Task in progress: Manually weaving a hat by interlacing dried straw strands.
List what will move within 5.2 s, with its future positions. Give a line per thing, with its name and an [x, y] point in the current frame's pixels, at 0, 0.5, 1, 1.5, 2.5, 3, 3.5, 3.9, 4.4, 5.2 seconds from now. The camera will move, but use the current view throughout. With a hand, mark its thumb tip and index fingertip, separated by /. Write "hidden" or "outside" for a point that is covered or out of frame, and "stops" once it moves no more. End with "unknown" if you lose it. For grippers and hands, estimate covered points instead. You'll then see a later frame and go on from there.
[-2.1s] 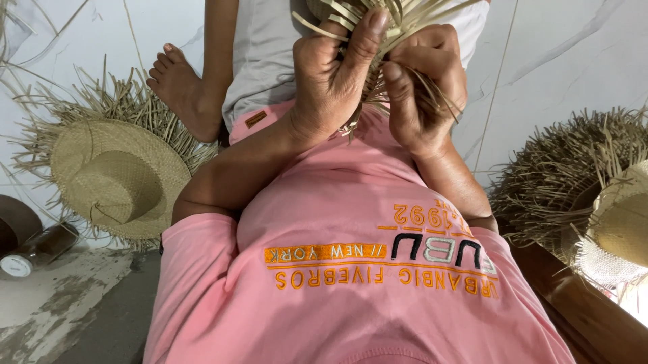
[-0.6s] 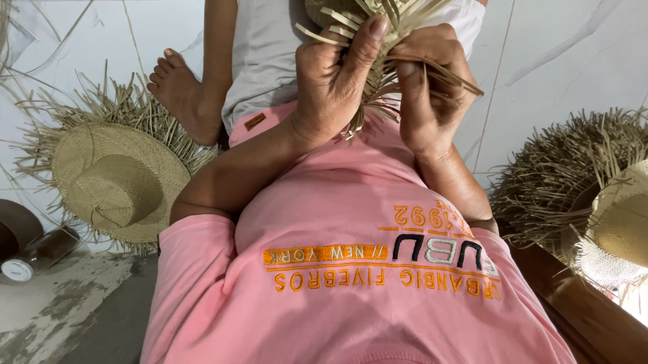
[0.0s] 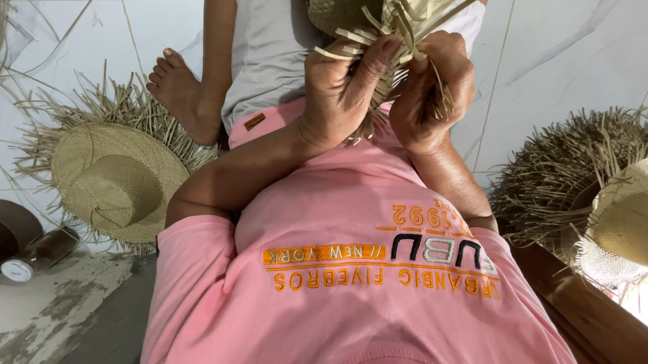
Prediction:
partly woven straw hat: [375, 18] [376, 19] [374, 19] [371, 19] [373, 19] [377, 21] [378, 22] [392, 11] [381, 20] [383, 31]
left hand: [393, 48]/[395, 38] [392, 46]/[397, 35] [385, 43]/[389, 42] [388, 44]/[395, 46] [384, 47]/[386, 60] [392, 50]/[398, 52] [398, 59]/[399, 57] [415, 44]/[399, 20] [371, 38]/[378, 33] [372, 39]/[369, 53]
right hand: [422, 53]/[422, 45] [430, 43]/[431, 34] [414, 55]/[418, 50] [396, 59]/[410, 56] [412, 54]/[417, 49] [409, 59]/[415, 51] [429, 46]/[431, 40] [422, 50]/[443, 45] [397, 52]/[399, 49] [369, 69]/[378, 65]

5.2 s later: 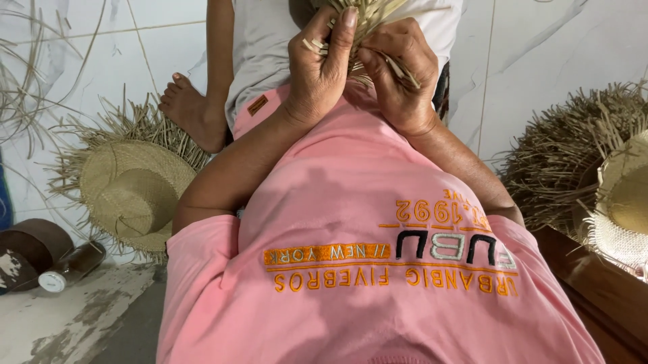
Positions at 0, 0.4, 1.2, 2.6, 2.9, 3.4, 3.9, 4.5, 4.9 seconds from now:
partly woven straw hat: [364, 12] [361, 39] [362, 32] [364, 36] [364, 33] [367, 30] [371, 35] stops
left hand: [353, 21]/[354, 36] [355, 28]/[360, 21] [368, 38]/[362, 28] [356, 31]/[352, 55] [354, 29]/[349, 55] [361, 31]/[354, 57] [367, 34]/[355, 68] [380, 31]/[370, 30] [367, 26]/[371, 23]
right hand: [358, 54]/[365, 48] [373, 39]/[374, 35] [374, 29]/[371, 35] [382, 35]/[389, 45] [382, 39]/[379, 35] [371, 53]/[378, 50] [386, 44]/[390, 44] [379, 45]/[374, 40] [377, 51]/[386, 47]

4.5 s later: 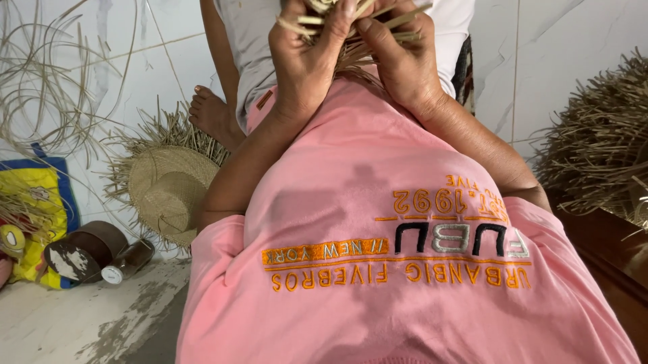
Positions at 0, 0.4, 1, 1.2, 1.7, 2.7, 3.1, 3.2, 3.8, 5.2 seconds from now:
left hand: [349, 11]/[342, 12] [338, 8]/[346, 5] [343, 14]/[355, 17] [334, 16]/[350, 12] [332, 16]/[344, 38] [335, 20]/[337, 53] [334, 22]/[339, 57] [339, 24]/[347, 47] [349, 35]/[356, 39] [343, 19]/[349, 12]
right hand: [363, 26]/[356, 22] [354, 33]/[363, 27] [368, 15]/[371, 17] [376, 18]/[370, 11] [350, 45]/[360, 38] [346, 57]/[352, 43] [347, 54]/[357, 45] [353, 48]/[365, 44] [377, 23]/[381, 27] [367, 35]/[374, 19]

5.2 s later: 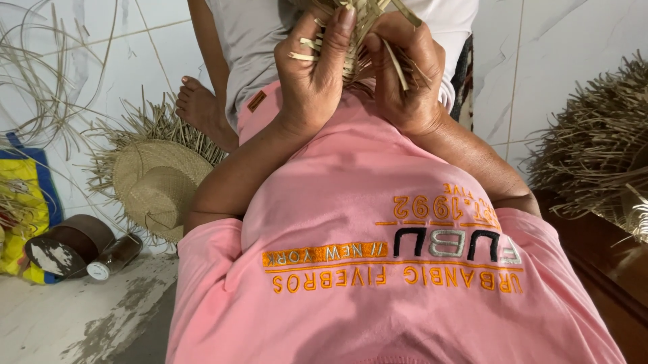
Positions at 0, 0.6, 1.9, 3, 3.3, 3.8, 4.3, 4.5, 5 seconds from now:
left hand: [349, 21]/[355, 14] [347, 25]/[352, 28] [356, 34]/[362, 42] [356, 36]/[363, 46] [359, 40]/[364, 55] [344, 35]/[347, 31] [338, 14]/[344, 4] [342, 20]/[347, 20] [345, 22]/[350, 25]
right hand: [371, 37]/[381, 23] [380, 28]/[374, 17] [393, 25]/[393, 26] [375, 43]/[383, 36] [385, 36]/[387, 18] [376, 53]/[384, 35] [356, 50]/[361, 41] [358, 50]/[364, 37] [369, 35]/[379, 26]

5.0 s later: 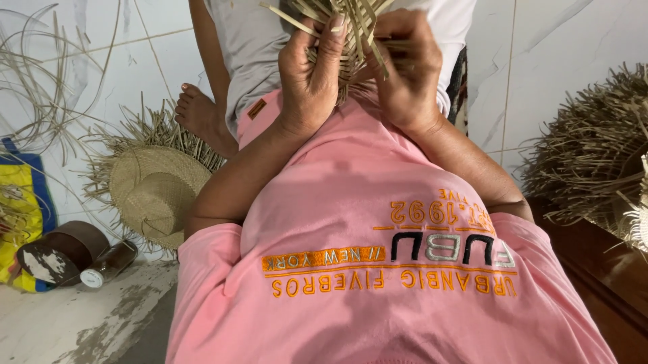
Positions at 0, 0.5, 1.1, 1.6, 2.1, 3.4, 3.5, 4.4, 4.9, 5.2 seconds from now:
partly woven straw hat: [350, 18] [351, 16] [346, 7] outside outside [345, 7] outside outside outside outside
left hand: [341, 30]/[346, 32] [339, 29]/[346, 32] [344, 37]/[347, 43] [358, 43]/[354, 33] [354, 46]/[355, 30] [329, 17]/[336, 26] [332, 17]/[336, 30] [347, 51]/[348, 48] [378, 42]/[379, 30] [359, 38]/[364, 32]
right hand: [365, 42]/[374, 34] [372, 41]/[383, 19] [369, 56]/[369, 45] [384, 32]/[387, 28] [370, 54]/[379, 38] [362, 57]/[359, 51] [360, 67]/[353, 55] [361, 84]/[367, 49] [395, 46]/[404, 47] [378, 42]/[386, 38]

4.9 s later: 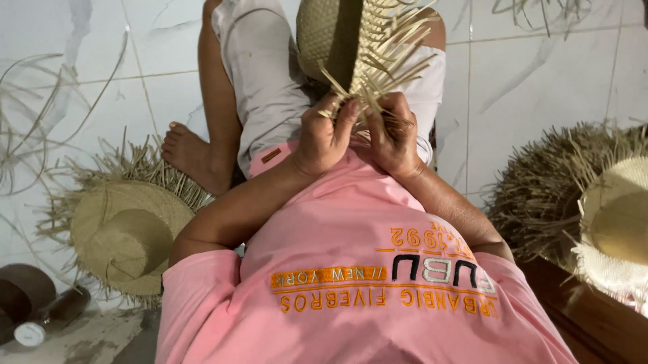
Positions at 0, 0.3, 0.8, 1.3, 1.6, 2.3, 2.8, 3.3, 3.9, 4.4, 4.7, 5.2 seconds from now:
partly woven straw hat: [354, 45] [339, 49] [321, 67] [323, 75] [324, 76] [328, 74] [327, 67] [327, 59] [325, 60] [327, 58] [323, 64] [333, 66]
left hand: [356, 107]/[357, 99] [342, 103]/[345, 99] [320, 106]/[324, 105] [311, 92]/[321, 94] [314, 90]/[323, 94] [331, 96]/[333, 94] [325, 96]/[331, 97] [330, 99]/[331, 97] [329, 99]/[327, 101] [321, 79]/[322, 77] [306, 66]/[319, 79] [328, 78]/[332, 94]
right hand: [368, 111]/[375, 111] [356, 107]/[362, 105] [337, 106]/[346, 104] [338, 104]/[346, 103] [344, 106]/[341, 107] [340, 107]/[346, 109] [349, 93]/[353, 88] [336, 113]/[347, 108] [345, 96]/[350, 93] [341, 95]/[348, 88] [346, 104]/[339, 99] [341, 102]/[347, 100]

